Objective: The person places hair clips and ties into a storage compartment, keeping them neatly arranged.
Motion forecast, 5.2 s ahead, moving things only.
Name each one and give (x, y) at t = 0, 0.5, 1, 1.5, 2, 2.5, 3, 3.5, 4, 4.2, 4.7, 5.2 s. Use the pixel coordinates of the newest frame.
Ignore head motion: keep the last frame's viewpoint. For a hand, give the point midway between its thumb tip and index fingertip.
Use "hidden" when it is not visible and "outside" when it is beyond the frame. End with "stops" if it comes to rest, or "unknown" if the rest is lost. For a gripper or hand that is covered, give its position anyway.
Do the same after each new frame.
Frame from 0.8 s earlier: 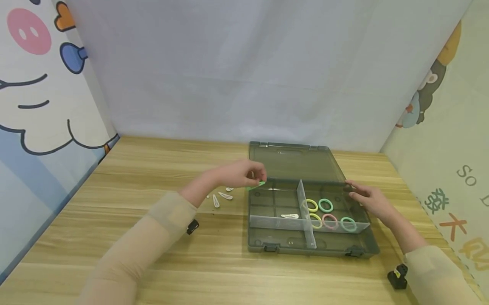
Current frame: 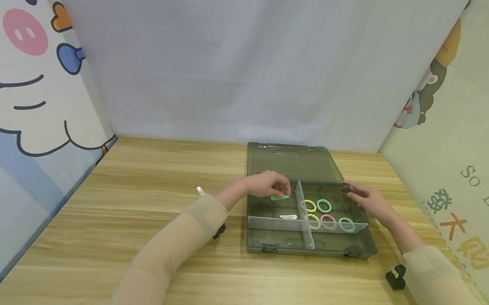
green snap hair clip: (280, 197) (285, 204) stops
left hand: (281, 195) (285, 202) (286, 205) (286, 204) (283, 199) (268, 190) (245, 181) (223, 178) (208, 184) (205, 186) stops

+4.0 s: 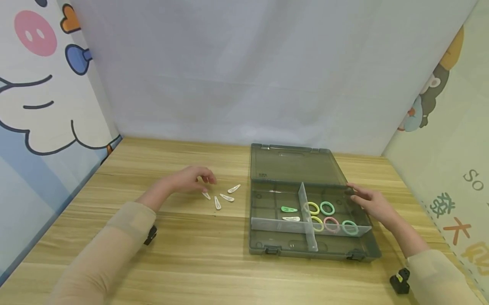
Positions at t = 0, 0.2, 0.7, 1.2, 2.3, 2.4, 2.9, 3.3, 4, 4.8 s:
white snap hair clip: (206, 194) (206, 194) (205, 193) (206, 193) (215, 185) (217, 184) (231, 179) (248, 173) (272, 176) (287, 189)
left hand: (211, 185) (208, 187) (207, 189) (207, 190) (215, 183) (217, 182) (229, 178) (245, 173) (268, 175) (283, 187)

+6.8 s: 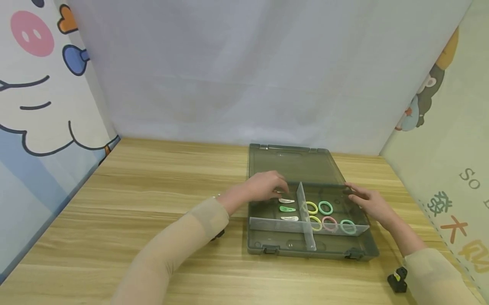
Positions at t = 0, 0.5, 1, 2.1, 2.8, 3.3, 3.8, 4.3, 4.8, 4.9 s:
white snap hair clip: (215, 205) (215, 205) (215, 205) (216, 204) (217, 204) (219, 202) (224, 194) (237, 185) (254, 187) (258, 189)
left hand: (279, 194) (266, 188) (246, 188) (218, 202) (217, 202) (218, 200) (223, 192) (236, 184) (253, 186) (257, 187)

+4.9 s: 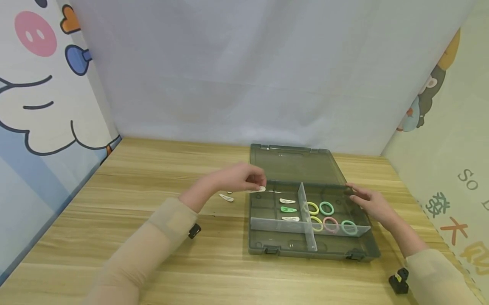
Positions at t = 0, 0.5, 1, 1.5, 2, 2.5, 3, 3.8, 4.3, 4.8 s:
white snap hair clip: (259, 189) (267, 200) (267, 210) (265, 215) stops
left hand: (258, 187) (268, 198) (267, 207) (265, 212) (266, 212) (265, 203) (251, 191) (233, 188) (229, 191) (229, 194)

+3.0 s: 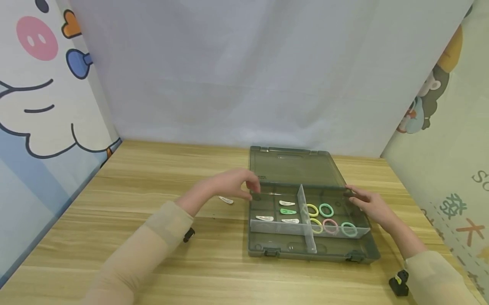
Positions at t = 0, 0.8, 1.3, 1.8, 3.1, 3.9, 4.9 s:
white snap hair clip: (226, 200) (226, 200) (226, 200) (228, 201) (229, 200) (236, 190) (260, 187)
left hand: (251, 193) (233, 190) (229, 194) (229, 196) (228, 197) (236, 188) (259, 186)

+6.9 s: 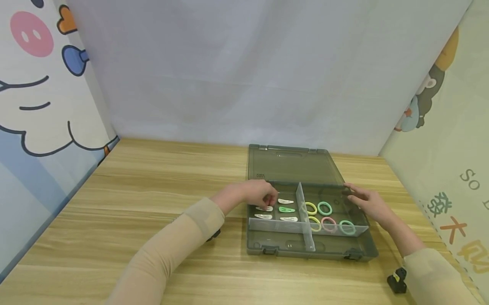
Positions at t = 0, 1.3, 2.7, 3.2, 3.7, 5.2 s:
white snap hair clip: (226, 193) (226, 193) (226, 195) (226, 193) (230, 190) (265, 186)
left hand: (265, 205) (246, 188) (227, 193) (226, 191) (229, 188) (263, 185)

